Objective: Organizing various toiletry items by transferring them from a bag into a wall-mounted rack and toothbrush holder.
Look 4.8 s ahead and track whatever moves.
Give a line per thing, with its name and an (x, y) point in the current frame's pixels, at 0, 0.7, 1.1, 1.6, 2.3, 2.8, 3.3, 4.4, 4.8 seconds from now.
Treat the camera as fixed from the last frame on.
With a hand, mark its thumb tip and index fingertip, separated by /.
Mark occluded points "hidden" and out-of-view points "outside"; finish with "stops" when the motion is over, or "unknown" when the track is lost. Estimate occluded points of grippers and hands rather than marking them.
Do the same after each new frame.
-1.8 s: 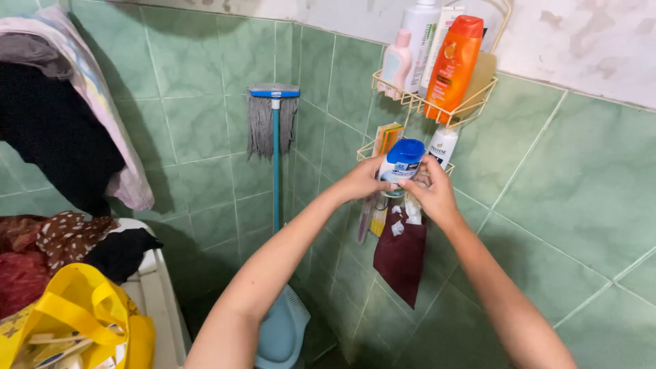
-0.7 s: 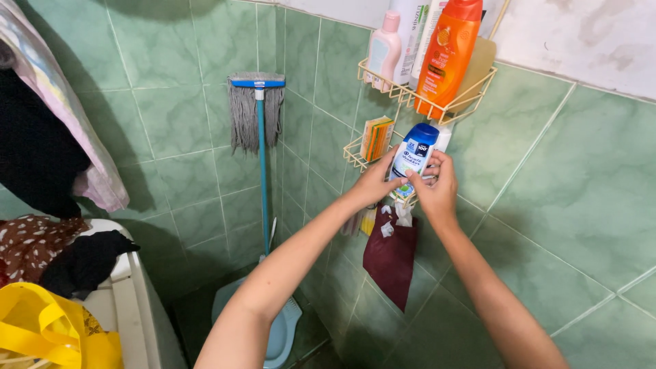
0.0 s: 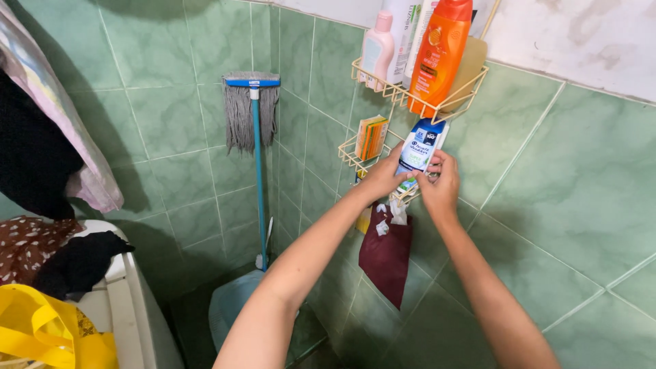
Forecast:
small white spray bottle: hidden hidden outside hidden hidden hidden outside (131, 314) (271, 213)
yellow tote bag: (49, 332) (49, 332) (49, 332) (49, 332) outside outside outside stops
left hand: (416, 175)/(407, 141) (406, 186)/(393, 149) (359, 200)/(359, 170) (122, 247)/(129, 230) outside outside outside (155, 319)/(141, 286) (289, 223)/(267, 188)
right hand: (414, 170)/(435, 152) (421, 173)/(443, 153) (368, 177)/(375, 159) (124, 227)/(113, 215) outside outside outside (157, 349)/(179, 310) (276, 253)/(293, 225)

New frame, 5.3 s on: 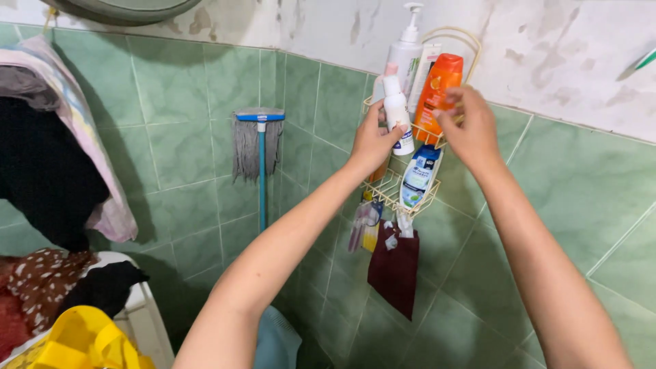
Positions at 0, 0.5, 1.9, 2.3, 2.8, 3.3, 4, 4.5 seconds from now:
small white spray bottle: (398, 116) (411, 81) hidden hidden (415, 113) stops
left hand: (405, 127)/(386, 100) (412, 98)/(406, 70) (410, 118)/(407, 91) (395, 125)/(395, 95) (333, 191)/(332, 166) (187, 331)/(194, 308) outside outside
right hand: (436, 112)/(446, 92) (438, 76)/(452, 29) (421, 70)/(429, 55) (408, 83)/(403, 61) (338, 173)/(329, 152) (201, 302)/(183, 284) outside outside

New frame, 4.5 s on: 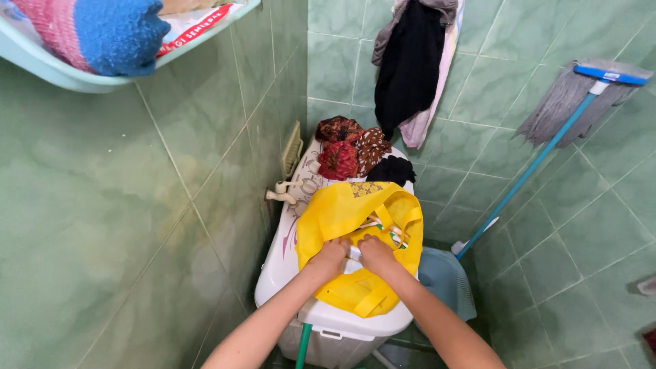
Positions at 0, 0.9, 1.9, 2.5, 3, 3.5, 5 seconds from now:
white and yellow Garnier tube: (354, 253) (466, 216) outside outside outside outside hidden
left hand: (334, 264)/(347, 240) (467, 227)/(464, 212) outside outside outside outside (616, 152)/(640, 143)
right hand: (363, 256)/(361, 248) (507, 212)/(501, 180) outside outside outside outside (637, 151)/(632, 147)

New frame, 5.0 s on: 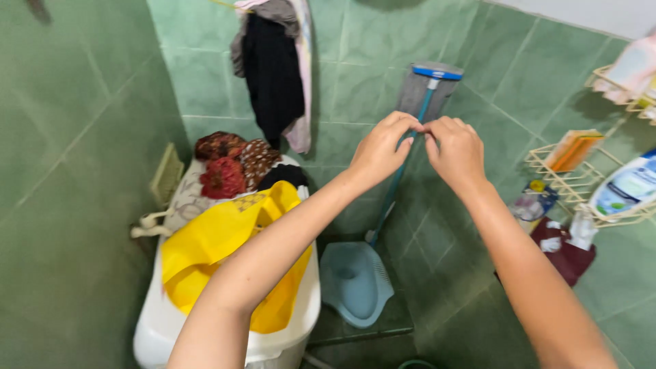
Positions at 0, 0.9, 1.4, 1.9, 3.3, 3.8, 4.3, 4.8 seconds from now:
small yellow bottle with white cap: hidden hidden (225, 239) (228, 231) (375, 208) (512, 191) (590, 159) hidden
left hand: (410, 140)/(422, 131) (226, 272)/(234, 260) (219, 234)/(225, 223) (213, 229)/(221, 215) (378, 224)/(382, 201) (504, 209)/(510, 188) (583, 176)/(590, 149) (582, 186)/(591, 162)
right hand: (428, 137)/(424, 134) (257, 270)/(247, 259) (235, 244)/(230, 220) (245, 235)/(237, 219) (376, 218)/(380, 193) (512, 193)/(530, 159) (591, 165)/(595, 141) (598, 160)/(596, 159)

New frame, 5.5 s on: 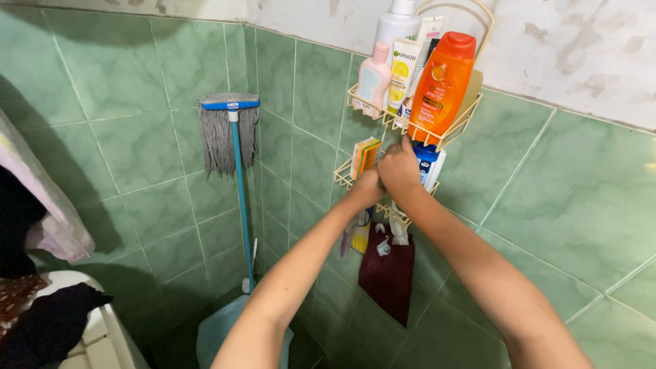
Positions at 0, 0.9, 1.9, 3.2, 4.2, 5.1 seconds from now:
small jar with dark blue lid: outside outside hidden outside (148, 365) (327, 223)
left hand: (394, 182)/(393, 170) (288, 242)/(293, 218) outside outside outside/(136, 340) (322, 230)/(311, 210)
right hand: (387, 161)/(391, 160) (294, 212)/(295, 204) outside outside outside/(162, 328) (333, 231)/(337, 208)

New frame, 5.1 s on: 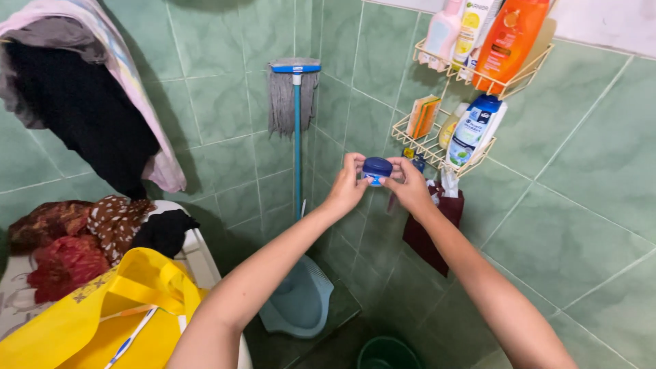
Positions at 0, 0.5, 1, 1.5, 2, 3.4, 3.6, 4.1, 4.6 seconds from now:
small jar with dark blue lid: (376, 171) (411, 132) (412, 126) (410, 128) (410, 129) hidden hidden hidden hidden
left hand: (371, 177)/(363, 159) (406, 142)/(401, 122) (403, 134)/(408, 113) (403, 143)/(401, 118) (388, 160)/(389, 139) outside outside outside outside
right hand: (380, 180)/(386, 160) (415, 141)/(423, 124) (413, 133)/(422, 120) (415, 134)/(422, 122) (415, 140)/(413, 120) outside outside outside outside

